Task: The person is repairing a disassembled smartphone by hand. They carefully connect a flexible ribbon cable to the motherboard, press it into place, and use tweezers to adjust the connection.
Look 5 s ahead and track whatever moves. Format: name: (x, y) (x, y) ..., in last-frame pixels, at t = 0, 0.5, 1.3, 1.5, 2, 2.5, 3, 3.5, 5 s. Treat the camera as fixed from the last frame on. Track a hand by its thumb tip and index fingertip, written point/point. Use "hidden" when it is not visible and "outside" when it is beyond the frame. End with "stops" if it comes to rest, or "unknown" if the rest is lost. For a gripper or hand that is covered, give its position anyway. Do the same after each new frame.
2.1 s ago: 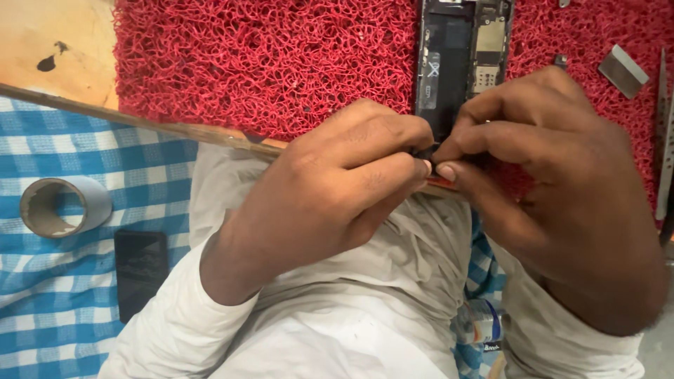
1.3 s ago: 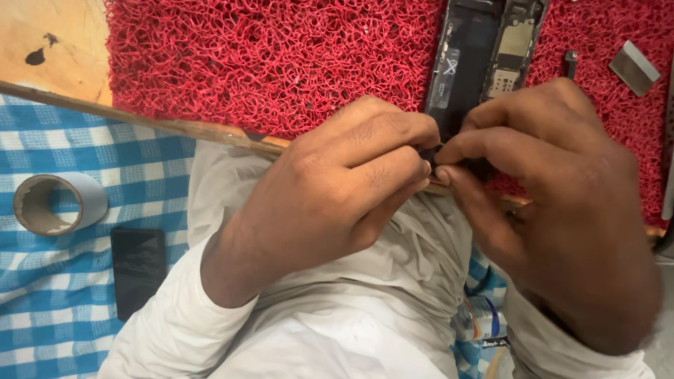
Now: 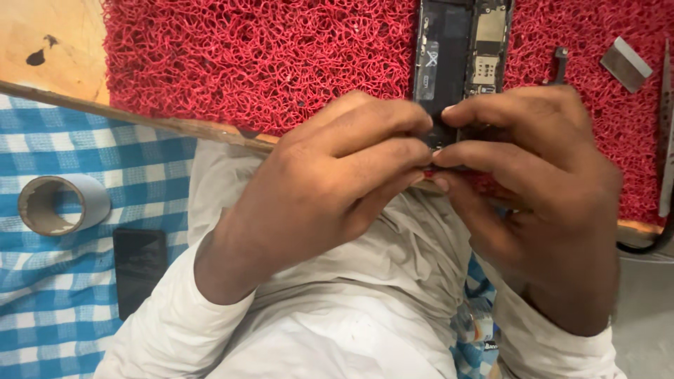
opened smartphone chassis: (460, 67) (465, 70) (464, 69) (474, 64) (473, 55) (471, 50) (469, 65) (395, 199) (474, 78)
small black speaker module with flex tail: (559, 76) (559, 76) (559, 76) (559, 76) (559, 76) (558, 100) (565, 97) hidden (500, 98)
left hand: (422, 179)/(425, 153) (428, 183)/(435, 129) (412, 195)/(433, 174) (431, 188)/(461, 150) (428, 197)/(436, 169) (437, 194)/(452, 166) (437, 179)/(469, 153) (408, 172)/(456, 137) (451, 167)/(446, 170)
right hand: (431, 180)/(446, 155) (429, 185)/(450, 147) (495, 161)/(520, 128) (516, 152)/(553, 103) (572, 126)/(601, 78) (573, 109)/(592, 84) (589, 86)/(618, 38) (456, 199)/(458, 186) (496, 138)/(484, 113)

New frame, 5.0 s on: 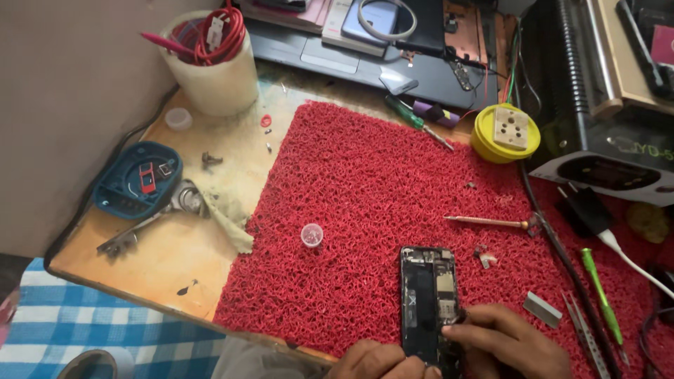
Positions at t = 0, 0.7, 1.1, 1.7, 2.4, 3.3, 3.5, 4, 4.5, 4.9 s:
opened smartphone chassis: (430, 311) (429, 330) (430, 310) (419, 307) (418, 311) (417, 309) (418, 309) (419, 311) stops
small black speaker module with flex tail: (459, 319) (455, 362) (443, 352) (435, 345) (433, 355) (428, 339) (430, 345) (430, 348) (450, 328) (436, 365)
left hand: (432, 369)/(426, 370) (422, 374)/(432, 357) outside/(425, 368) (412, 372)/(416, 354) (409, 375)/(414, 356) (409, 370)/(414, 355) (409, 370)/(414, 353) (415, 373)/(414, 355) (416, 372)/(412, 357) (420, 375)/(412, 359)
right hand: (466, 348)/(452, 330) outside/(454, 375) (462, 359)/(459, 344) (454, 343)/(451, 333) (455, 361)/(457, 330) (446, 335)/(446, 309) (447, 337)/(442, 314) (442, 327)/(436, 313) (485, 322)/(480, 321) (466, 351)/(465, 344)

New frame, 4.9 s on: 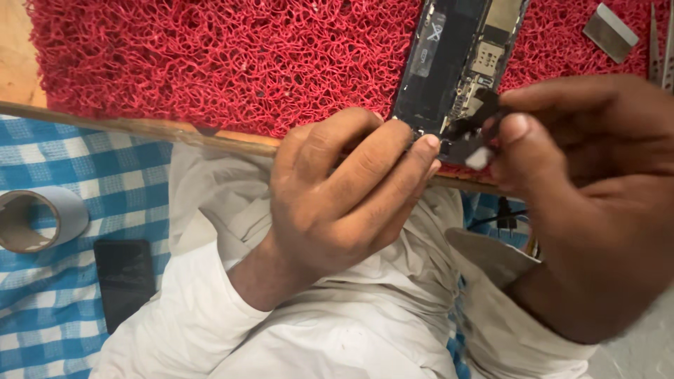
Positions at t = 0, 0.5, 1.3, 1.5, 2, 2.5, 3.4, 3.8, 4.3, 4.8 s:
opened smartphone chassis: (461, 53) (457, 55) (458, 48) (457, 45) (463, 50) (460, 53) (458, 52) (456, 50) (456, 55) (450, 60)
left hand: (433, 163)/(428, 139) (421, 160)/(430, 138) (456, 132)/(448, 104) (442, 140)/(434, 132) (457, 131)/(459, 107) (466, 137)/(453, 114) (453, 122)/(440, 121) (456, 127)/(432, 108) (435, 130)/(435, 111) (398, 159)/(405, 135)
right hand: (520, 122)/(526, 109) (521, 141)/(511, 79) (489, 185)/(471, 121) (484, 192)/(467, 114) (485, 196)/(468, 120) (485, 198)/(468, 123) (483, 204)/(460, 125) (487, 204)/(459, 124) (483, 206)/(460, 127) (496, 213)/(465, 140)

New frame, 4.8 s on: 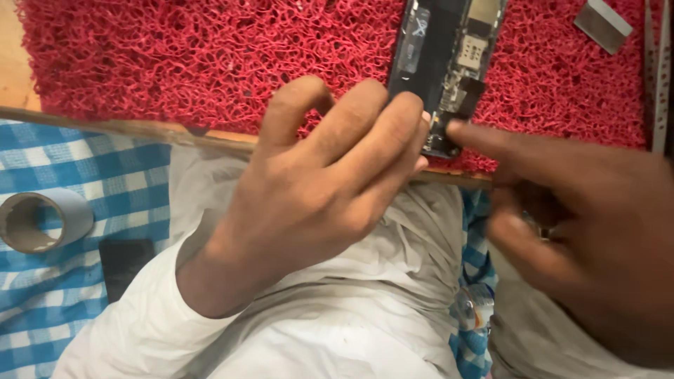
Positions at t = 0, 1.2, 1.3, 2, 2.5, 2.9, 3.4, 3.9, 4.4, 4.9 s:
opened smartphone chassis: (445, 46) (424, 53) (426, 53) (434, 49) (437, 48) (443, 42) (435, 44) stops
small black speaker module with flex tail: hidden (448, 143) (445, 142) (446, 140) (449, 134) (448, 135) (446, 129) (441, 126) (445, 123) (452, 130)
left hand: (395, 149)/(402, 124) (402, 161)/(400, 116) (410, 164)/(402, 118) (393, 156)/(401, 144) (400, 150)/(410, 134) (396, 172)/(416, 134) (388, 168)/(415, 137) (394, 166)/(413, 134) stops
right hand: (500, 205)/(466, 131) (473, 124)/(479, 90) (468, 122)/(475, 89) (459, 131)/(455, 83) (478, 99)/(477, 74) (474, 123)/(469, 77) (445, 151)/(474, 65) (450, 150)/(467, 126) (451, 145)/(475, 101) (476, 146)/(476, 122)

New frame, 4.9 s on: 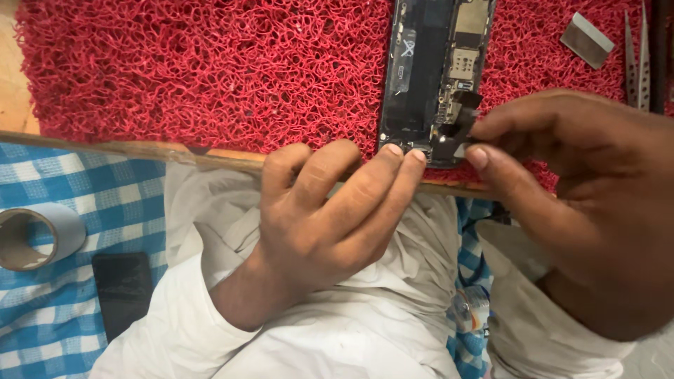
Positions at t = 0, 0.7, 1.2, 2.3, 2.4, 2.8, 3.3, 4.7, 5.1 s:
opened smartphone chassis: (436, 61) (441, 61) (434, 61) (434, 58) (435, 59) (434, 57) (437, 45) (432, 53) (430, 48)
small black speaker module with flex tail: (454, 142) (452, 150) (440, 169) (480, 155) (480, 156) (497, 150) outside (564, 64) (445, 143)
right hand: (478, 159)/(478, 135) (484, 147)/(475, 133) (467, 178)/(472, 122) (475, 155)/(500, 159) (480, 160)/(505, 165) (512, 147)/(528, 139) (513, 107)/(536, 98) (615, 77)/(603, 45) (474, 149)/(483, 108)

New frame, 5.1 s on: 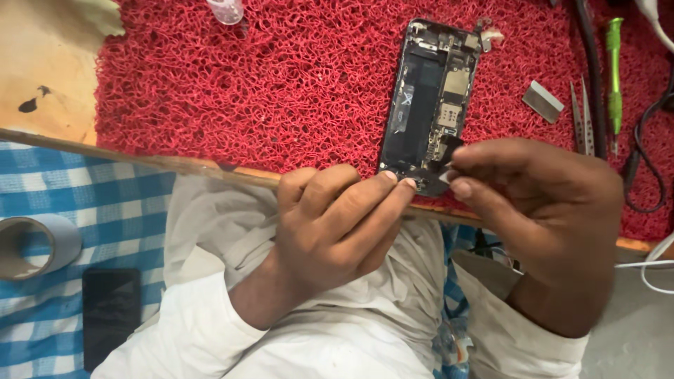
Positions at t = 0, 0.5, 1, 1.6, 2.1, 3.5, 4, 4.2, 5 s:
opened smartphone chassis: (428, 108) (436, 111) (432, 113) (434, 117) (436, 116) (433, 120) (442, 118) (442, 116) (446, 113)
small black speaker module with flex tail: (438, 179) (437, 181) (435, 177) (434, 179) (435, 177) (427, 187) (434, 188) (435, 181) (435, 178)
left hand: (392, 205)/(408, 183) (391, 206)/(400, 189) (398, 196)/(397, 176) (399, 191)/(404, 172) (394, 209)/(413, 188) (396, 203)/(416, 180) (414, 197)/(432, 163) (421, 197)/(423, 155) (434, 203)/(434, 151)
right hand: (461, 185)/(467, 154) (455, 186)/(453, 162) (444, 188)/(452, 161) (455, 182)/(447, 156) (449, 194)/(451, 168) (435, 206)/(433, 186) (438, 212)/(452, 187) (433, 205)/(447, 183) (440, 205)/(448, 183)

